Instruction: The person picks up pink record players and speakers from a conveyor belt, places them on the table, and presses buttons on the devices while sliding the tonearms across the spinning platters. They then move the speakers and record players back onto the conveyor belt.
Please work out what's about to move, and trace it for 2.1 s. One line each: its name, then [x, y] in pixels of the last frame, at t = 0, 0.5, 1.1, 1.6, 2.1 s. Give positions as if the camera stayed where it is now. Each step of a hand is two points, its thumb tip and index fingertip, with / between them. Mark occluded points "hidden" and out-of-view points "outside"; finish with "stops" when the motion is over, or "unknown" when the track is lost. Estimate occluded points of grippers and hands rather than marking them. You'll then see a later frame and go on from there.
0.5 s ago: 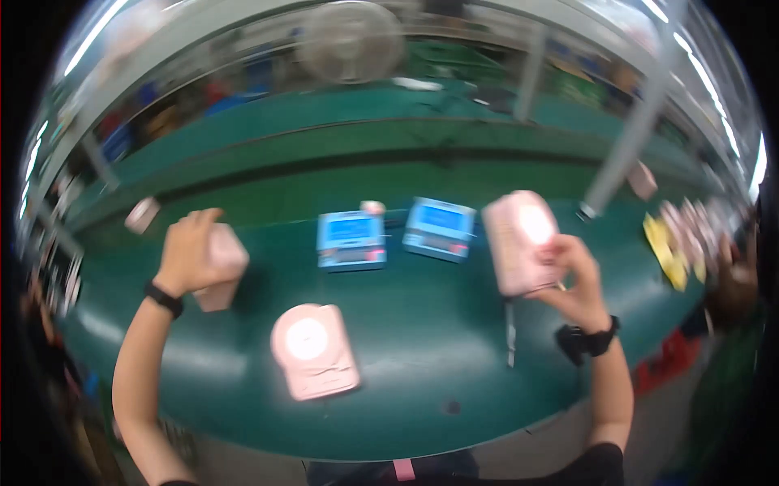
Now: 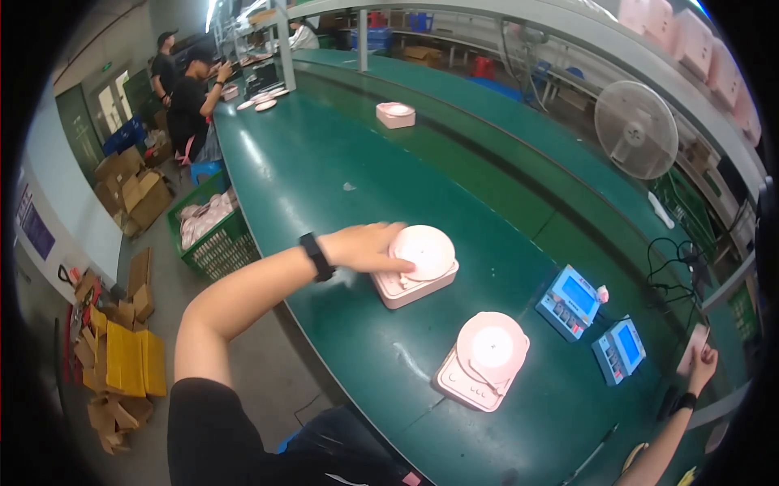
pink record player: [415, 265] [415, 270] [436, 312] [495, 356] [505, 362]
pink record player: [694, 350] [686, 351] [698, 374] stops
pink record player: [484, 360] [484, 360] [484, 360] [551, 394] [568, 393]
left hand: [413, 270]/[403, 236] [392, 275]/[384, 259] [402, 317]/[397, 301] [467, 367]/[458, 347] [477, 374]/[464, 352]
right hand: [696, 350]/[703, 354] [685, 377]/[693, 368] [494, 451]/[504, 414] [534, 438]/[541, 399] [536, 433]/[563, 391]

